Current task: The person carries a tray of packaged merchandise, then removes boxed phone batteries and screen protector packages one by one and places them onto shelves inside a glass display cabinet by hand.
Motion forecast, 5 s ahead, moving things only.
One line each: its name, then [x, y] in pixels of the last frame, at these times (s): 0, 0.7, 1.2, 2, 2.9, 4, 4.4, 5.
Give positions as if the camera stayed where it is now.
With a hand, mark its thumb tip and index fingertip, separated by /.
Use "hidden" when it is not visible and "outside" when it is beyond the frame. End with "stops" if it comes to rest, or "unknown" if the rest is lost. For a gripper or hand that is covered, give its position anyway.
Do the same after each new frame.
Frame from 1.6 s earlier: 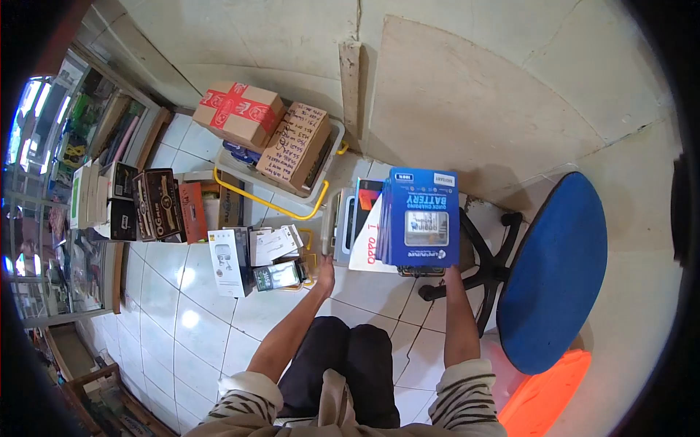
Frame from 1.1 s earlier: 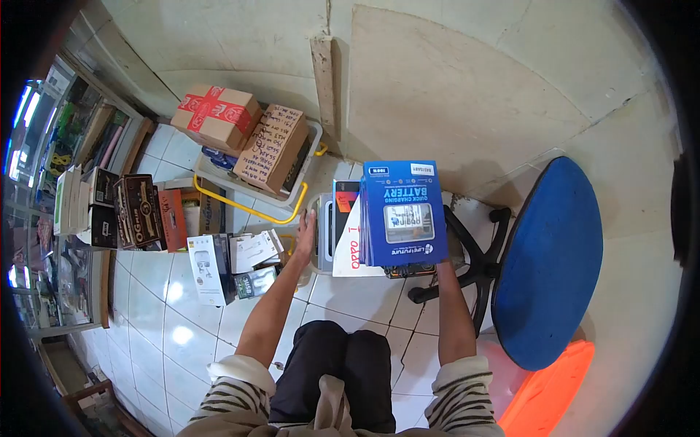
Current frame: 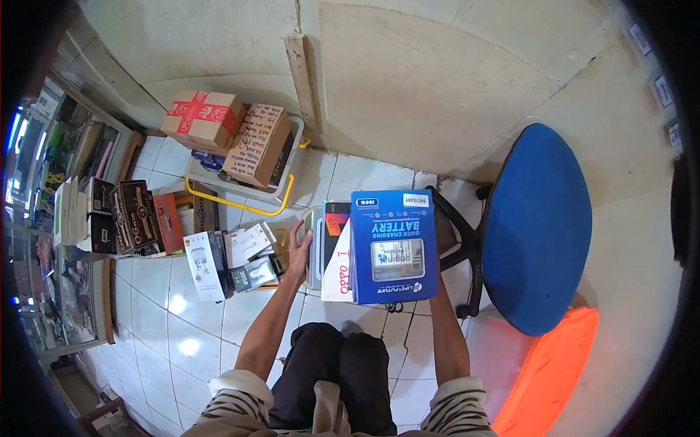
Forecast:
plastic tray of packaged merchandise: [369, 253] [379, 309] [360, 391] [140, 435] [68, 337] [109, 296] [115, 293] [113, 288]
blue battery packs with white sticker: [394, 246] [424, 310] [412, 422] hidden [40, 323] [86, 286] [91, 284] [84, 272]
left hand: [310, 231]/[302, 220] [288, 278]/[276, 255] [224, 369]/[211, 336] outside/[112, 424] [68, 362]/[74, 363] [105, 317]/[109, 320] [109, 315]/[113, 318] [106, 309]/[110, 312]
right hand: [431, 236]/[415, 233] [473, 283]/[446, 284] [504, 360]/[464, 359] [107, 408]/[128, 397] [47, 287]/[59, 292] [101, 262]/[107, 265] [108, 259]/[114, 263] [108, 253]/[115, 258]

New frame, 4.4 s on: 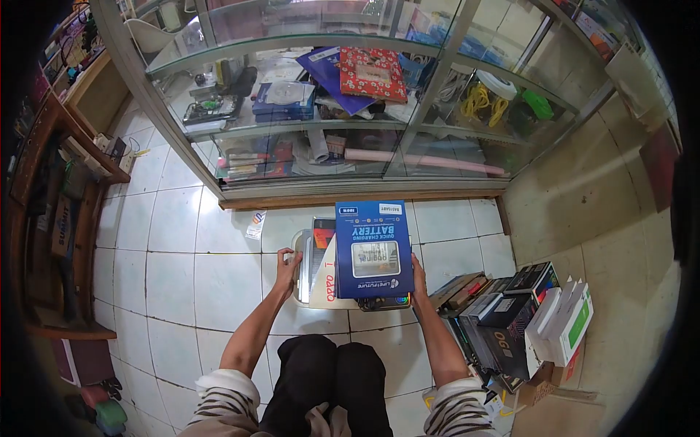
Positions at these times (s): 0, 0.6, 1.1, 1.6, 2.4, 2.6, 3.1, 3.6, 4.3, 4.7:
plastic tray of packaged merchandise: [352, 268] [354, 253] stops
sliding glass cabinet door: [304, 71] [304, 71] [304, 71] [304, 71] [309, 53] [298, 49] [295, 30] [339, 19] [403, 35] [452, 42]
blue battery packs with white sticker: [373, 249] [382, 216] [380, 219] stops
left hand: [300, 253]/[290, 251] [303, 239]/[296, 238] [312, 247]/[303, 232] [313, 248]/[296, 233] [148, 65]/[123, 58] [154, 61]/[122, 49] [168, 52]/[134, 40] [218, 38]/[179, 18] [315, 26]/outside [382, 33]/outside
right hand: [411, 253]/[400, 256] [413, 243]/[400, 245] [419, 242]/[429, 206] [386, 252]/[388, 234] [185, 53]/[166, 38] [175, 37]/[162, 34] [180, 26]/[169, 24] [244, 8]/[230, 5] [346, 3]/outside [416, 13]/[401, 2]

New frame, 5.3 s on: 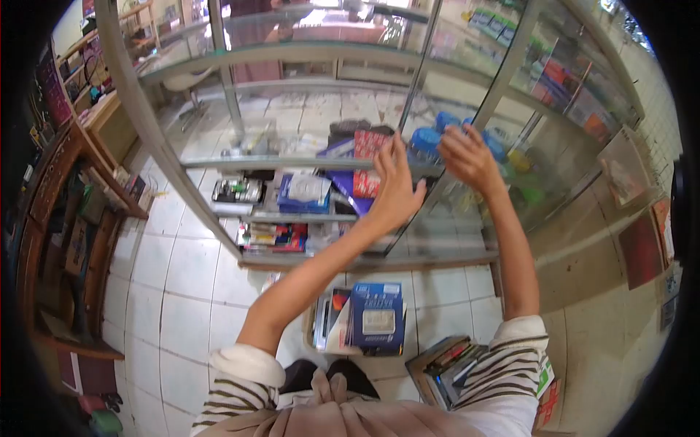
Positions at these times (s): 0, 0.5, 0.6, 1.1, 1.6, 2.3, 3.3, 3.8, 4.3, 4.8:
sliding glass cabinet door: [481, 137] [488, 175] stops
blue battery packs with white sticker: [377, 317] [377, 317] [377, 317] [378, 315] [363, 331] [176, 34] [211, 27] [216, 21] [229, 26] [229, 26]
left hand: [419, 181]/[390, 133] [359, 267]/[344, 233] [348, 287]/[335, 258] [365, 319]/[350, 290] [342, 338]/[328, 304] [157, 45]/[157, 29] [201, 44]/[205, 33] [227, 30]/[216, 26] [184, 16]/[187, 5] [369, 296]/[366, 271]
right hand: [449, 157]/[441, 148] [426, 260]/[428, 244] [419, 292]/[421, 276] [396, 325]/[398, 309] [378, 348]/[401, 325] [184, 69]/[219, 9] [218, 43]/[221, 31] [219, 37]/[229, 37] [212, 19]/[218, 6] [400, 301]/[413, 284]

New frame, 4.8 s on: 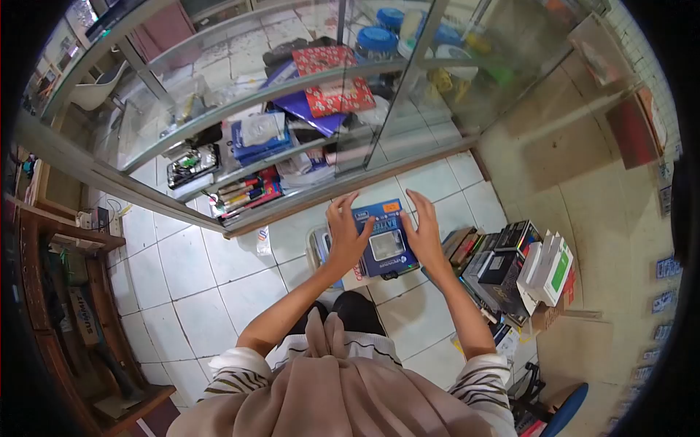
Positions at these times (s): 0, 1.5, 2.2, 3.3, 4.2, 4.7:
blue battery packs with orange sticker: [384, 237] [95, 4] [99, 10] hidden hidden hidden
blue battery packs with orange sticker: hidden [310, 282] [310, 282] [310, 282] [359, 246] hidden
left hand: [369, 218]/[356, 194] [111, 6]/[98, 3] [96, 24]/[78, 34] [124, 109]/[132, 82] [348, 246]/[320, 206] unknown
right hand: [403, 214]/[411, 191] outside [117, 8]/outside [154, 97]/[141, 76] [387, 236]/[399, 204] unknown

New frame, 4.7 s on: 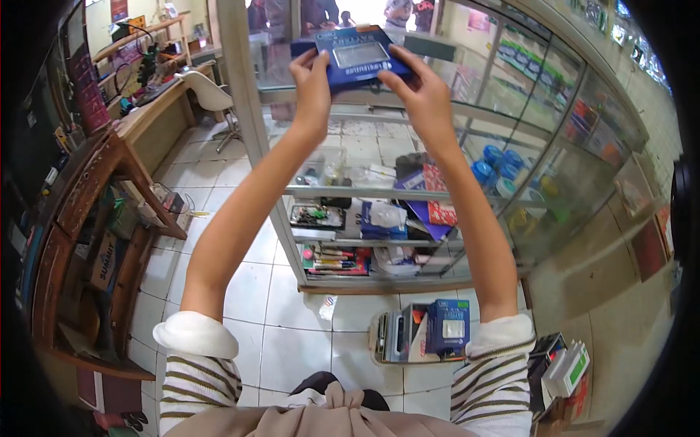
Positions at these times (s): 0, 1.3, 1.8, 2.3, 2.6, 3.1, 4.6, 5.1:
blue battery packs with orange sticker: [359, 57] [315, 41] stops
blue battery packs with green sticker: [452, 326] [452, 326] [452, 326] [456, 322] [454, 322] [435, 193] [316, 32] [317, 33]
left hand: [324, 50]/[316, 53] [315, 57]/[304, 40] [383, 92]/[384, 77] [450, 319]/[439, 298] [450, 327]/[436, 305] [413, 207]/[388, 158] [303, 37]/[283, 28] [316, 49]/[288, 27]
right hand: [378, 76]/[391, 53] [330, 57]/[329, 46] [435, 128]/[421, 113] [471, 327]/[480, 315] [461, 333]/[473, 320] [444, 236]/[461, 193] [332, 39]/[335, 24] [326, 51]/[333, 33]

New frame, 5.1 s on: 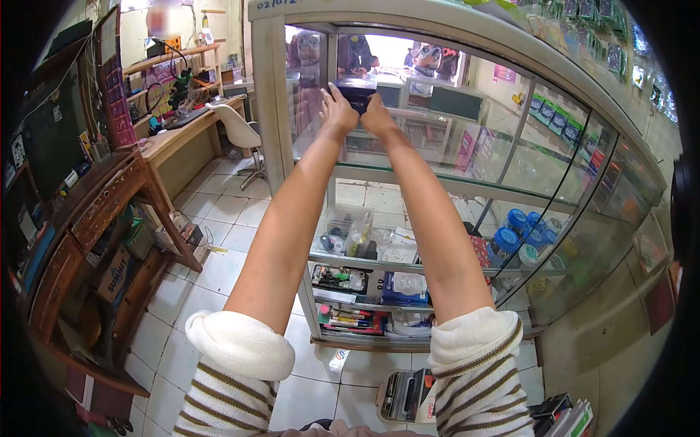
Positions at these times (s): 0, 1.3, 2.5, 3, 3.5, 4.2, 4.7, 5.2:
blue battery packs with white sticker: hidden [459, 389] [366, 82] [362, 85] [357, 84] [369, 99] hidden hidden
blue battery packs: hidden hidden hidden hidden hidden [467, 399] [459, 392] [466, 383]
left hand: [353, 110]/[325, 82] [455, 392]/[446, 375] [359, 86]/[344, 69] [344, 94]/[337, 84] [344, 101]/[329, 80] [433, 161]/[425, 140] [453, 386]/[448, 368] [457, 394]/[449, 370]
right hand: [363, 113]/[370, 94] [467, 400]/[481, 387] [371, 89]/[381, 76] [375, 92]/[386, 88] [379, 97]/[373, 82] [454, 169]/[444, 156] [481, 393]/[489, 382] [473, 399]/[487, 381]

